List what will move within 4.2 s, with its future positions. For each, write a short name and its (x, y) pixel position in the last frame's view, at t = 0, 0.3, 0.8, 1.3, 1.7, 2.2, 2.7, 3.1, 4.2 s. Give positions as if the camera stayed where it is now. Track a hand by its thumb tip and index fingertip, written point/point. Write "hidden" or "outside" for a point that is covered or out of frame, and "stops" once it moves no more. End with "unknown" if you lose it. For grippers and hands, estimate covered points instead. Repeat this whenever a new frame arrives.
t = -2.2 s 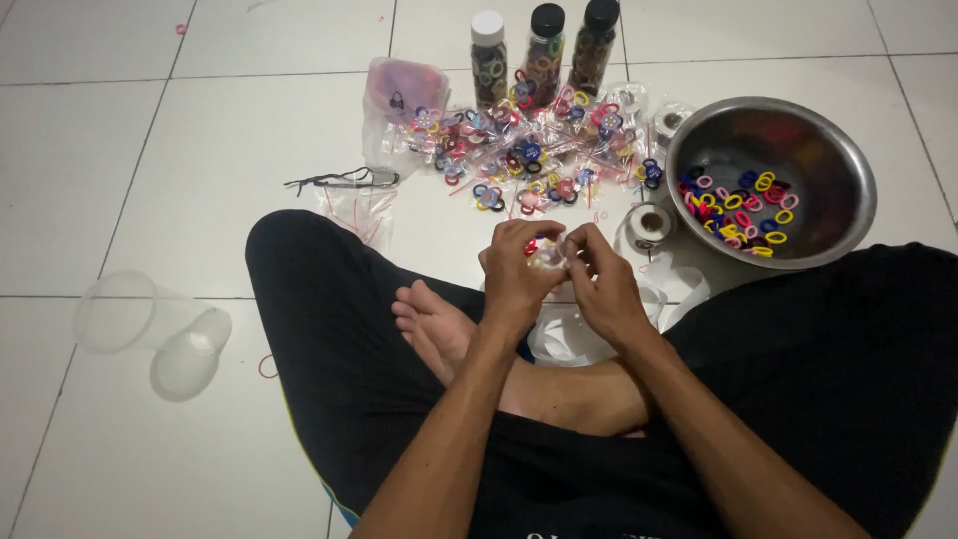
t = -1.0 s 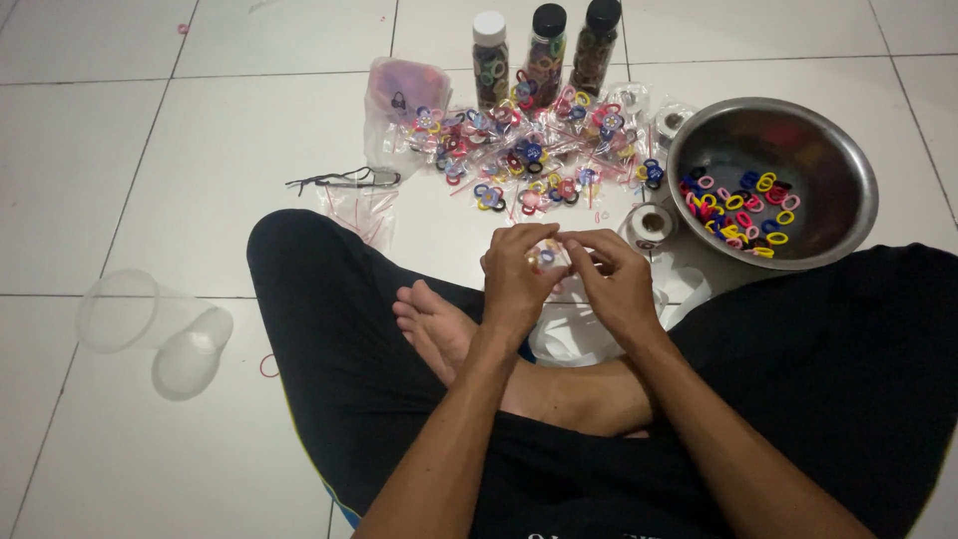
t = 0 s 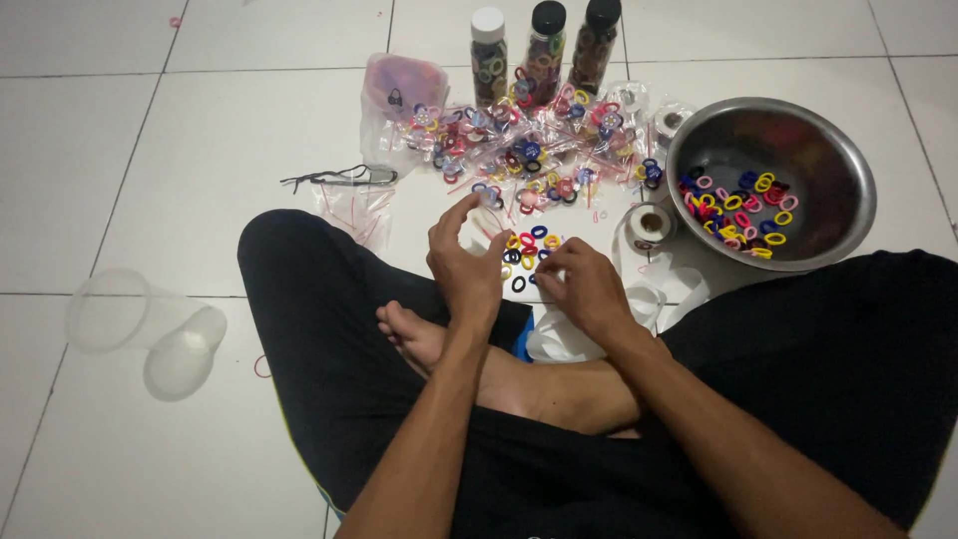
small zip bag of colorful hair ties: (491, 235) (497, 236) (502, 242) (503, 244) (507, 247) (512, 241) (515, 239) (535, 248) (540, 250)
dark blue hair tie: (534, 279) (518, 284) (543, 264) (568, 244) (561, 246) (553, 277) (556, 291) (573, 243) (576, 242)
left hand: (505, 233)/(475, 192) (521, 245)/(491, 203) (526, 240)/(499, 203) (524, 249)/(494, 213) (526, 254)/(502, 218) (540, 249)/(501, 190) (540, 249)/(480, 178) (553, 274)/(519, 196) (556, 278)/(533, 196)
right hand: (541, 276)/(540, 268) (524, 281)/(517, 271) (548, 260)/(550, 254) (573, 246)/(570, 236) (570, 245)/(564, 234) (561, 273)/(556, 264) (560, 288)/(556, 279) (572, 250)/(574, 239) (576, 244)/(576, 230)

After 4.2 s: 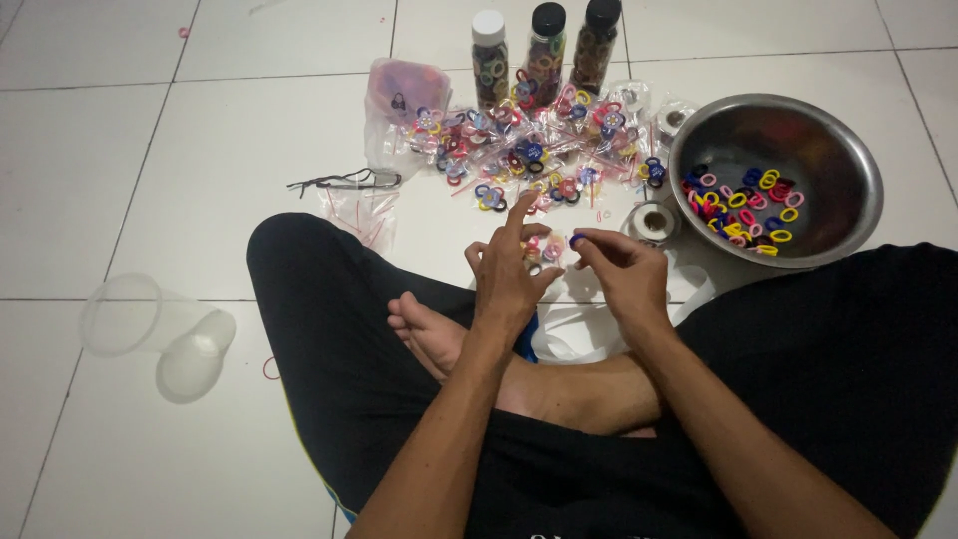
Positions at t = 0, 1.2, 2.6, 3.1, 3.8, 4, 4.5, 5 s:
small zip bag of colorful hair ties: (540, 250) (540, 239) (534, 250) (541, 258) (546, 264) (552, 264) (554, 271) (547, 272)
left hand: (558, 277)/(532, 196) (547, 244)/(523, 224) (546, 235)/(534, 236) (555, 243)/(542, 239) (549, 241)/(538, 239) (558, 253)/(538, 239) (563, 252)/(549, 242) (545, 240)/(537, 242)
right hand: (577, 244)/(576, 229) (570, 241)/(575, 234) (550, 254)/(558, 237) (559, 250)/(558, 238) (551, 257)/(569, 218) (561, 254)/(577, 214) (572, 248)/(581, 222) (570, 252)/(579, 231)

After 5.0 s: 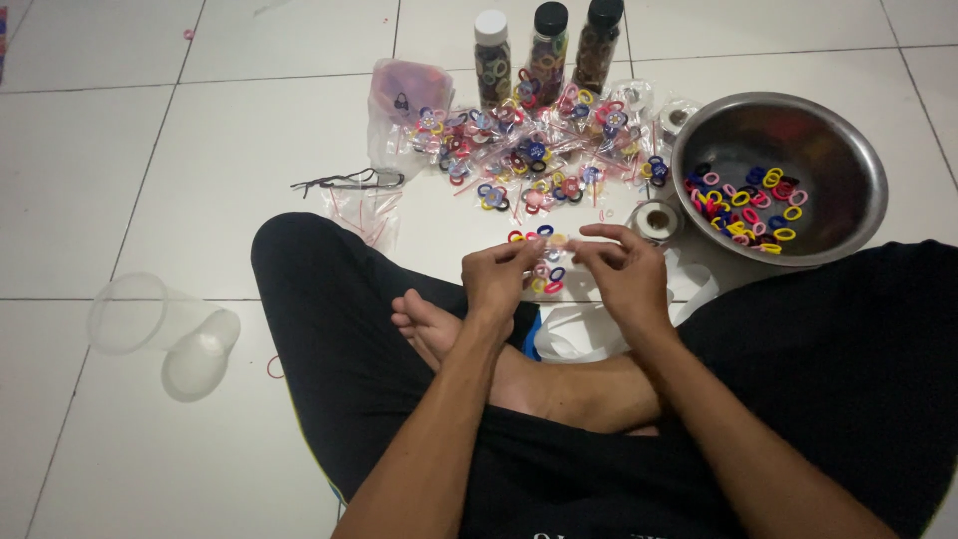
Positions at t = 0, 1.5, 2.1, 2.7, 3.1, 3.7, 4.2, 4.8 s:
small round sticker: hidden hidden hidden (561, 237) (563, 242) (582, 231) (573, 231) (585, 222)
left hand: (546, 240)/(538, 242) (572, 268)/(557, 230) (569, 276)/(561, 232) (557, 230)/(563, 243) (559, 241)/(558, 242) (529, 263)/(497, 235) (522, 256)/(509, 232) (540, 248)/(531, 214)
right hand: (571, 251)/(580, 230) (586, 258)/(590, 240) (612, 243)/(614, 241) (563, 248)/(566, 236) (575, 242)/(577, 237) (595, 240)/(590, 235) (573, 266)/(584, 235) (564, 258)/(593, 225)

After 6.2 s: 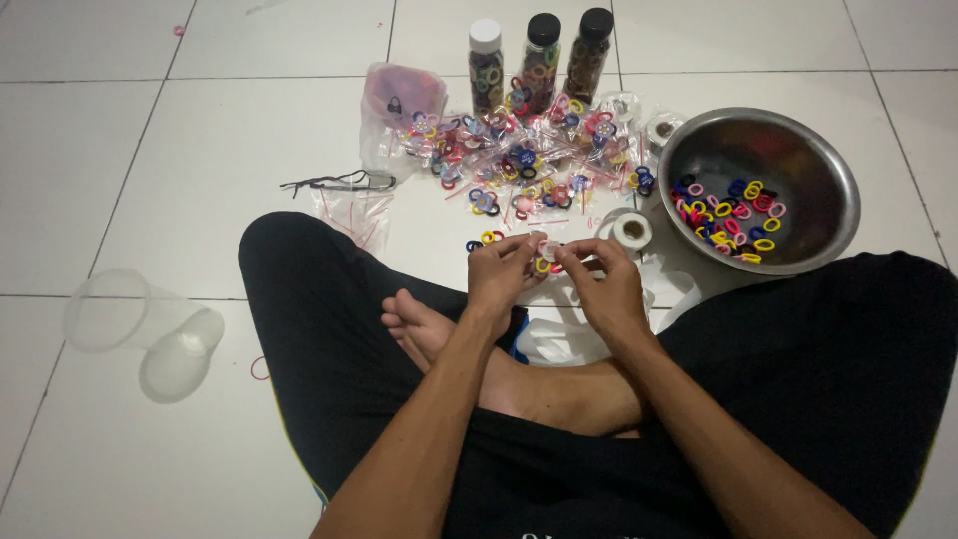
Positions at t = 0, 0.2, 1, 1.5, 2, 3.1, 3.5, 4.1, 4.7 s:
small zip bag of colorful hair ties: (546, 259) (546, 259) (551, 257) (544, 280) hidden hidden hidden hidden hidden
pile of empty clear zip bags: (352, 217) (352, 217) (352, 217) (352, 217) (352, 217) (359, 215) (378, 212) (385, 224) (387, 227)
left hand: (538, 237)/(539, 234) (541, 235)/(540, 235) (556, 250)/(539, 238) (487, 238)/(477, 227) (481, 248)/(481, 237) (446, 252)/(389, 227) (416, 220)/(363, 203) (431, 249)/(389, 220) (442, 248)/(432, 235)
right hand: (558, 250)/(563, 249) (556, 249)/(562, 251) (564, 253)/(586, 232) (547, 267)/(545, 256) (559, 246)/(551, 228) (593, 274)/(595, 255) stops

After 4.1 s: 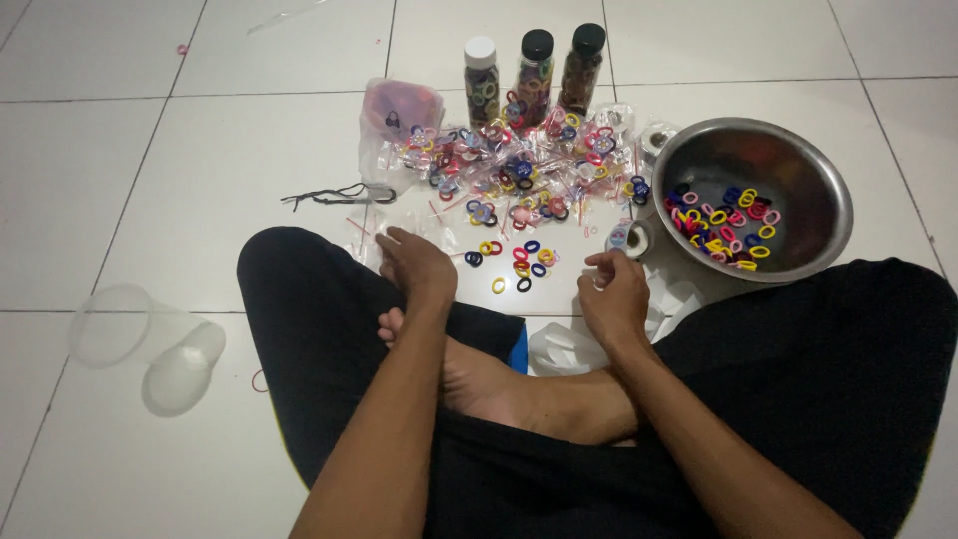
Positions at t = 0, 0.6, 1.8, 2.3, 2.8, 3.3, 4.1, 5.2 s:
empty clear zip bag: (404, 235) (409, 231) (571, 250) (540, 251) (554, 268) stops
left hand: (428, 260)/(386, 232) (439, 259)/(429, 246) (561, 258)/(554, 246) (549, 251)/(541, 250) (564, 269)/(556, 254) (557, 271)/(552, 260) (558, 264)/(555, 253) (564, 268)/(557, 259)
right hand: (587, 282)/(590, 266) (587, 282)/(590, 265) (576, 254)/(594, 232) (563, 254)/(573, 249) (560, 254)/(559, 250) (555, 255)/(555, 248) (558, 259)/(570, 247) (563, 261)/(568, 251)

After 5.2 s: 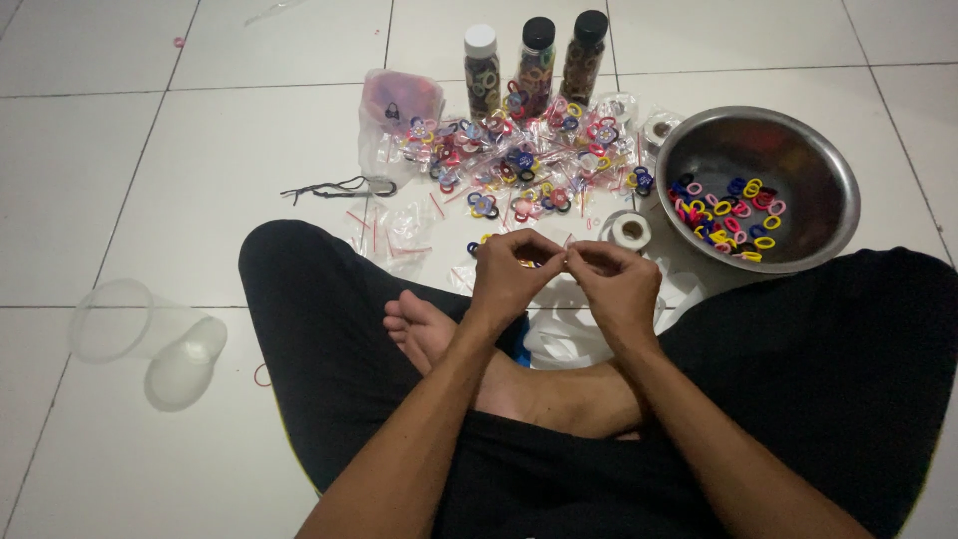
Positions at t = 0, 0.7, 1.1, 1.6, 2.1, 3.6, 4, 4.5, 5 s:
empty clear zip bag: (563, 258) (563, 255) (551, 257) (549, 261) (540, 250) (478, 254) hidden hidden hidden
navy hair tie: (473, 249) (473, 249) (473, 249) (473, 249) hidden hidden hidden (493, 278) (497, 280)
left hand: (568, 259)/(560, 250) (557, 281)/(576, 226) (553, 277)/(562, 234) (556, 273)/(556, 235) (549, 264)/(539, 230) (501, 260)/(470, 245) (515, 275)/(489, 259) (490, 242)/(464, 254) (488, 243)/(469, 265)
right hand: (567, 252)/(572, 242) (560, 255)/(563, 241) (565, 258)/(562, 232) (564, 258)/(551, 253) (573, 243)/(559, 245) (529, 284)/(519, 280) (551, 279)/(539, 271) (538, 290)/(529, 277) (536, 289)/(526, 278)

